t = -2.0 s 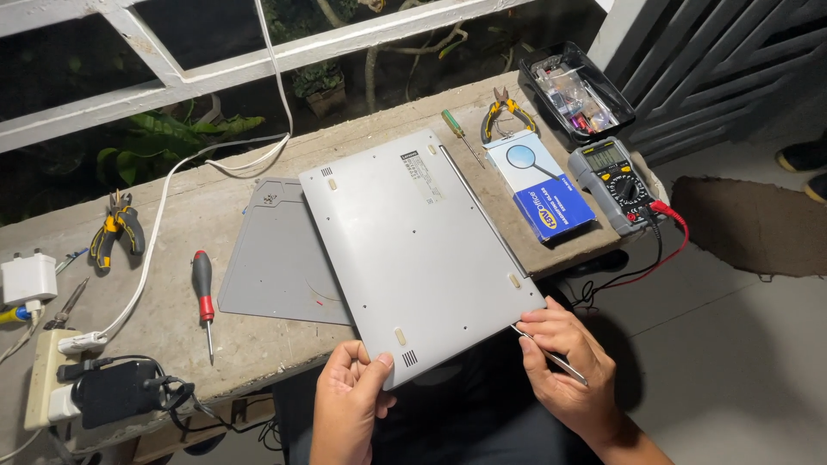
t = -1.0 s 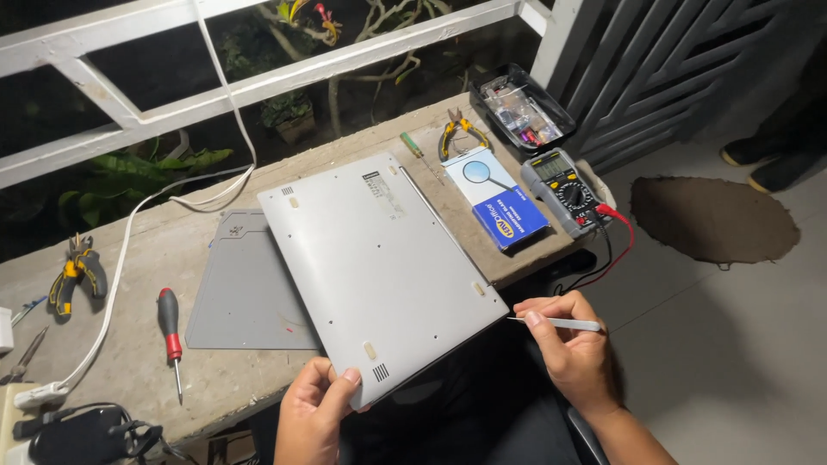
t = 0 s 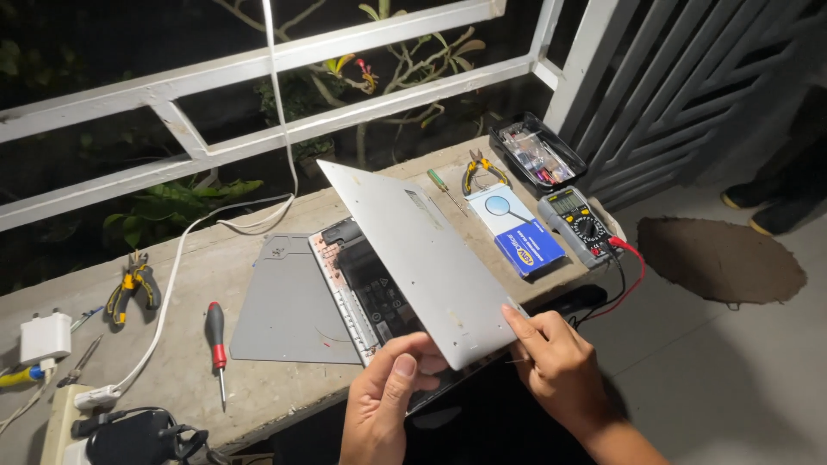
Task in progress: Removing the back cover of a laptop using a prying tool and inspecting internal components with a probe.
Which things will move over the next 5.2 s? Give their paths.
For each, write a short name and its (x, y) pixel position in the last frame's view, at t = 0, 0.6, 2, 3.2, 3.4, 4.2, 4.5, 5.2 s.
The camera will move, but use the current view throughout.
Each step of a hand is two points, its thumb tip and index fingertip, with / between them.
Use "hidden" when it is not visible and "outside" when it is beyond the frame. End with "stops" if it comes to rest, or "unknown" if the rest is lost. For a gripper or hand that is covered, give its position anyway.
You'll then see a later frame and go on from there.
silver laptop back cover with copper lining: (420, 258) (442, 227) (569, 184) (547, 197) (538, 201) (543, 198) (543, 201) (528, 207)
silver laptop body: (368, 297) (412, 304) (418, 300) (415, 306) stops
metal tweezers: hidden hidden (631, 291) (640, 270) (637, 270) (643, 269) (640, 269) (630, 269)
left hand: (408, 358)/(434, 341) (361, 362)/(360, 352) (365, 369)/(364, 360) (354, 388)/(358, 382) (351, 392)/(353, 387) (349, 387)/(352, 384) (346, 390)/(349, 386) (348, 381)/(352, 378)
right hand: (525, 336)/(508, 309) (538, 318)/(524, 294) (592, 277)/(590, 291) (598, 266)/(621, 280) (596, 269)/(624, 286) (600, 266)/(635, 289) (599, 266)/(634, 288) (589, 269)/(628, 290)

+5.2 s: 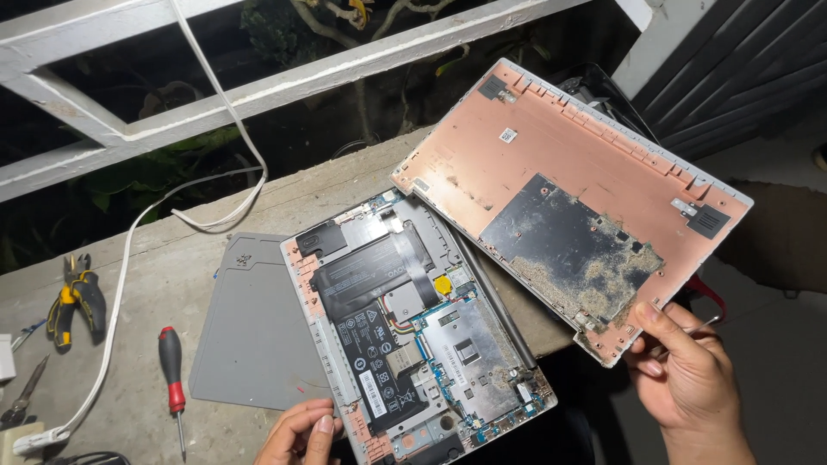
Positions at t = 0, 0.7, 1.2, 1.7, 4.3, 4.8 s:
silver laptop back cover with copper lining: (571, 209) (570, 214) (607, 207) (641, 195) outside outside
silver laptop body: (415, 329) (418, 336) (417, 331) (419, 326) (353, 272) (353, 272)
metal tweezers: (704, 324) (700, 322) (745, 328) (796, 323) hidden hidden
left hand: (327, 420)/(333, 412) (329, 422)/(336, 415) (332, 423)/(337, 417) (334, 420)/(340, 413) outside outside
right hand: (643, 310)/(695, 352) (642, 306)/(676, 344) (703, 300)/(716, 319) (749, 289)/(765, 316) unknown

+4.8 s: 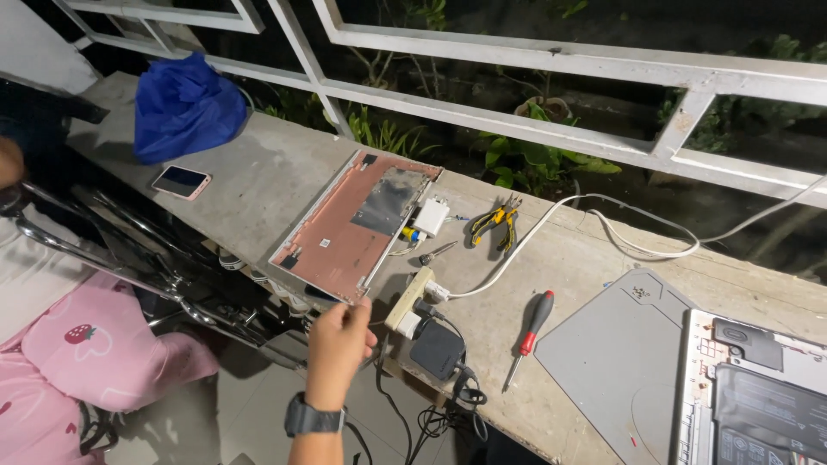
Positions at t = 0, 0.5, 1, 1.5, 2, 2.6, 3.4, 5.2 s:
silver laptop body: (760, 394) (760, 394) (760, 394) outside outside outside outside (804, 418)
left hand: (368, 304)/(373, 327) outside outside outside outside outside outside unknown

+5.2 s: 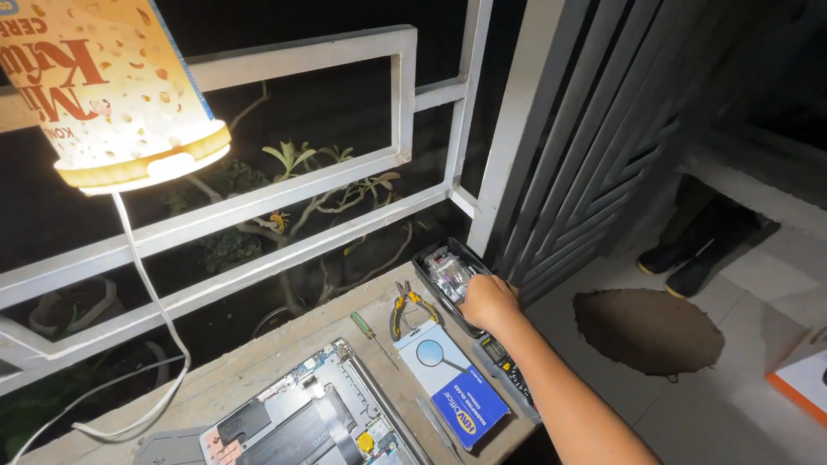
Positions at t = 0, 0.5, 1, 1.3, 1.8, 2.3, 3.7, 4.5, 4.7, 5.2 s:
silver laptop body: (310, 420) (310, 420) (310, 420) outside outside outside outside outside outside outside
yellow toothbrush: hidden (476, 296) (497, 362) (464, 457) outside outside outside outside outside (457, 441)
right hand: (460, 304)/(473, 303) (493, 290)/(499, 306) (539, 365)/(527, 364) (507, 460)/(494, 441) outside outside outside outside outside outside/(438, 462)

